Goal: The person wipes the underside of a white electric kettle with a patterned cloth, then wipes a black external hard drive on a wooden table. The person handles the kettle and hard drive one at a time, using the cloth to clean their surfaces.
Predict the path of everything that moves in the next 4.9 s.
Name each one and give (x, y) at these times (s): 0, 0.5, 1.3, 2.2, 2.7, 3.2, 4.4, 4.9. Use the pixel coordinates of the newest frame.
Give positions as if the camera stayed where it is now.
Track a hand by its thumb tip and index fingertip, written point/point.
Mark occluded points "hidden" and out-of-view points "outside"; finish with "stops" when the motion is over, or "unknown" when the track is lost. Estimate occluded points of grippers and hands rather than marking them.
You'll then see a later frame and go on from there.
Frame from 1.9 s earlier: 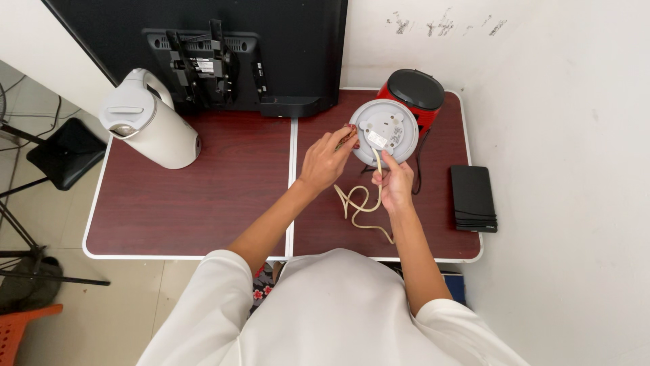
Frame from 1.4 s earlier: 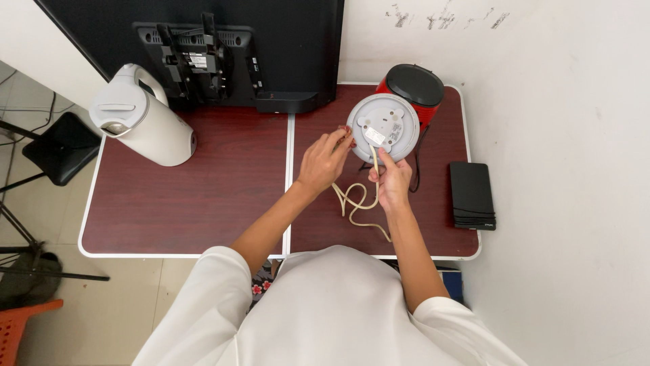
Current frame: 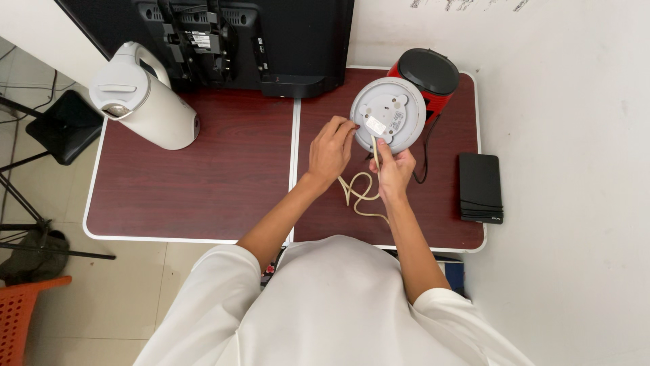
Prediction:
round white kettle base with cord: (388, 115) (393, 116) (391, 110) (398, 114) (402, 116) (401, 118) (357, 157) (366, 164)
red and yellow patterned cloth: (356, 126) (363, 133) hidden hidden hidden (365, 122) hidden (395, 138)
left hand: (353, 132)/(352, 126) (359, 135)/(361, 129) (349, 120)/(349, 116) (359, 137)/(362, 129) (366, 139)/(368, 133) (363, 129)/(365, 124) (365, 123)/(366, 117) (389, 141)/(389, 135)
right hand: (381, 140)/(380, 144) (384, 139)/(384, 143) (383, 136)/(383, 142) (389, 137)/(389, 140) (392, 137)/(392, 140) (392, 139)/(392, 140) (363, 176)/(366, 179) (376, 171)/(376, 171)

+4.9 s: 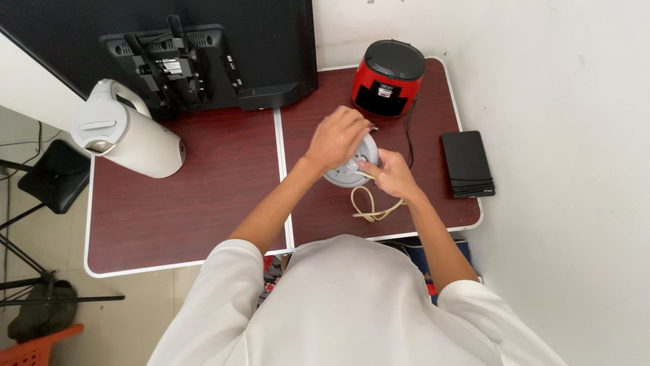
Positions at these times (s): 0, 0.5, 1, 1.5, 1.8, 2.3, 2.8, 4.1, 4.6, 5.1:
round white kettle base with cord: (349, 158) (345, 157) (354, 151) (363, 139) (364, 143) (365, 138) (379, 118) (387, 109) (374, 122) (372, 125)
red and yellow patterned cloth: (371, 127) (365, 120) (360, 112) (334, 110) (331, 123) (338, 122) (378, 110) (365, 100) (388, 107) (389, 102)
left hand: (366, 131)/(365, 125) (371, 144)/(372, 136) (360, 119)/(360, 114) (347, 109)/(342, 93) (343, 130)/(338, 109) (340, 112)/(344, 104) (381, 127)/(387, 102) (357, 112)/(366, 93) (372, 112)/(383, 95) (381, 120)/(389, 106)
right hand: (359, 163)/(360, 163) (363, 161)/(364, 163) (373, 154)/(371, 154) (385, 140)/(381, 143) (389, 135)/(390, 124) (350, 176)/(369, 122) (423, 128)/(385, 109) (432, 109)/(379, 94) (407, 119)/(370, 113) (401, 120)/(368, 115)

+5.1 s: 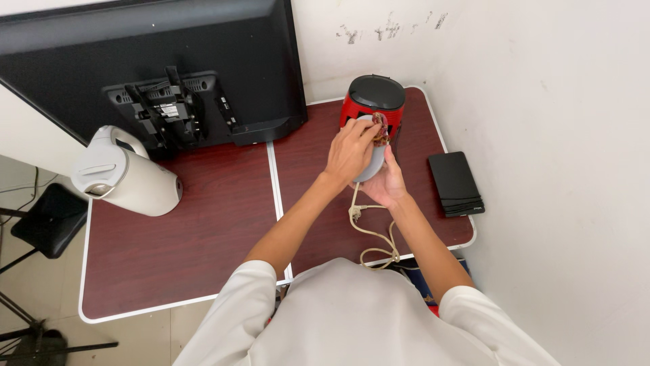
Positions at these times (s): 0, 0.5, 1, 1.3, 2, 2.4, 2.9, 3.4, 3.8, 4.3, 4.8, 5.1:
round white kettle base with cord: (366, 150) (387, 139) (386, 142) (363, 154) (365, 156) (381, 140) (381, 140) (365, 154) (376, 135) (391, 136) (382, 145) (372, 148)
red and yellow patterned cloth: (380, 129) (376, 159) (360, 152) (356, 131) (372, 138) (378, 159) (354, 145) (356, 134) (382, 145) (383, 157) (353, 148) (359, 134)
left hand: (373, 145)/(380, 132) (368, 171)/(374, 157) (353, 157)/(360, 145) (350, 139)/(353, 125) (367, 148)/(371, 135) (371, 164)/(376, 153) (350, 151)/(353, 140) (354, 136)/(355, 123) (380, 155)/(381, 144) (374, 168)/(381, 157) (351, 150)/(354, 139) (351, 142)/(356, 130)
right hand: (392, 145)/(361, 142) (427, 138)/(383, 128) (426, 147)/(380, 135) (388, 154)/(357, 149) (383, 151)/(360, 148) (409, 136)/(374, 132) (416, 142)/(374, 133) (385, 155)/(364, 148) (397, 138)/(369, 135) (429, 139)/(387, 128) (418, 145)/(376, 138) (408, 145)/(366, 140)

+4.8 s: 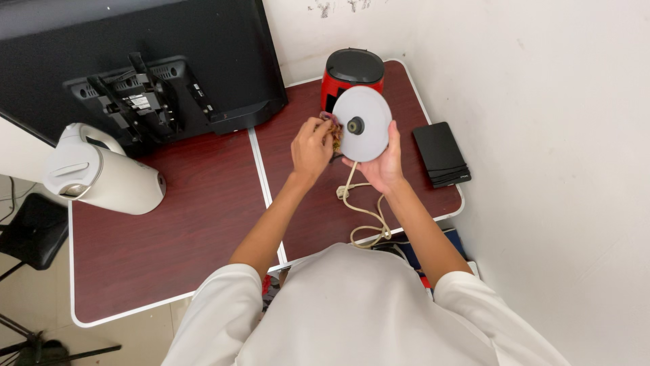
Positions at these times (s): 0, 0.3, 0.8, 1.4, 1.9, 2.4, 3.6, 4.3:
round white kettle base with cord: (361, 124) (350, 128) (335, 141) (335, 131) (367, 122) (359, 120) (375, 124) (342, 145)
red and yellow patterned cloth: (332, 130) (336, 115) (328, 110) (354, 113) (353, 139) (344, 143) (360, 152) (331, 157)
left hand: (330, 132)/(332, 120) (329, 123)/(332, 111) (324, 117)/(328, 104) (354, 131)/(353, 107) (350, 158)/(353, 141) (343, 153)/(345, 143) (357, 160)/(358, 152) (329, 157)/(326, 152)
right hand: (396, 121)/(355, 117) (386, 122)/(344, 121) (356, 133)/(331, 135) (367, 125)/(338, 122) (403, 123)/(363, 115) (403, 117)/(359, 108) (398, 128)/(363, 120) (367, 140)/(339, 137)

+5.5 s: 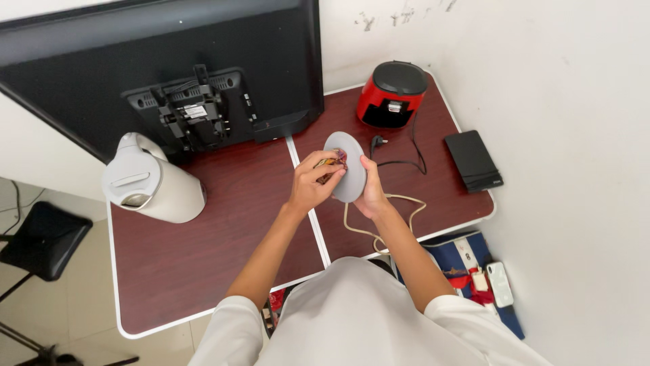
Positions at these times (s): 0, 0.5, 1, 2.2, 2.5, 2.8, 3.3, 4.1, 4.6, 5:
round white kettle base with cord: (346, 167) (360, 164) (358, 164) (354, 170) (351, 168) (354, 162) (378, 138) (364, 147) (351, 159) (345, 153)
red and yellow patterned cloth: (333, 164) (345, 162) (337, 152) (350, 129) (347, 128) (337, 126) (351, 150) (347, 166) (340, 152) (316, 159)
left hand: (342, 171)/(341, 165) (350, 168)/(351, 161) (349, 149)/(348, 142) (350, 140)/(350, 133) (346, 136)/(346, 129) (341, 133)/(342, 125) (351, 161)/(351, 154) (351, 176)/(352, 169) (342, 157)/(345, 149) (333, 154)/(329, 144)
right hand: (365, 155)/(335, 156) (379, 158)/(354, 150) (362, 171)/(362, 148) (381, 155)/(347, 148) (376, 153)/(346, 148) (382, 147)/(344, 141) (423, 139)/(376, 117) (398, 153)/(364, 136) (361, 163)/(350, 149) (329, 182)/(358, 138)

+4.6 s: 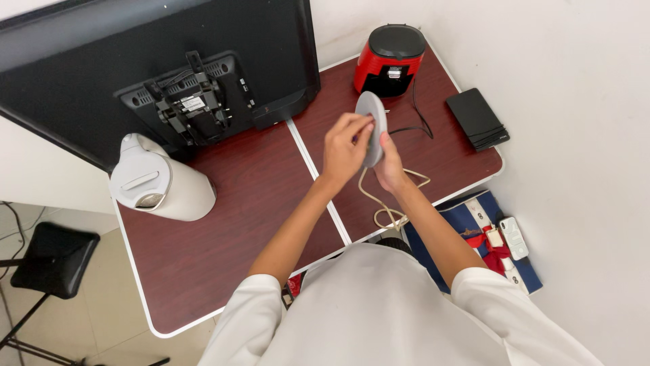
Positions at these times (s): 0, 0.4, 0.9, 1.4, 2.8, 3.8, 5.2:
round white kettle base with cord: (372, 129) (367, 122) (365, 125) (375, 130) (418, 127) (404, 116) (430, 87)
red and yellow patterned cloth: (366, 120) (338, 133) (325, 116) (333, 116) (405, 93) (413, 83) hidden
left hand: (369, 125)/(370, 116) (356, 124)/(349, 116) (336, 108)/(331, 103) (376, 104)/(373, 99) (413, 101)/(395, 79) (436, 98)/(444, 83) (407, 104)/(409, 82)
right hand: (385, 131)/(367, 120) (353, 155)/(377, 106) (378, 135)/(388, 105) (386, 139)/(391, 102) (422, 132)/(416, 109) (419, 119)/(415, 102) (438, 95)/(441, 85)

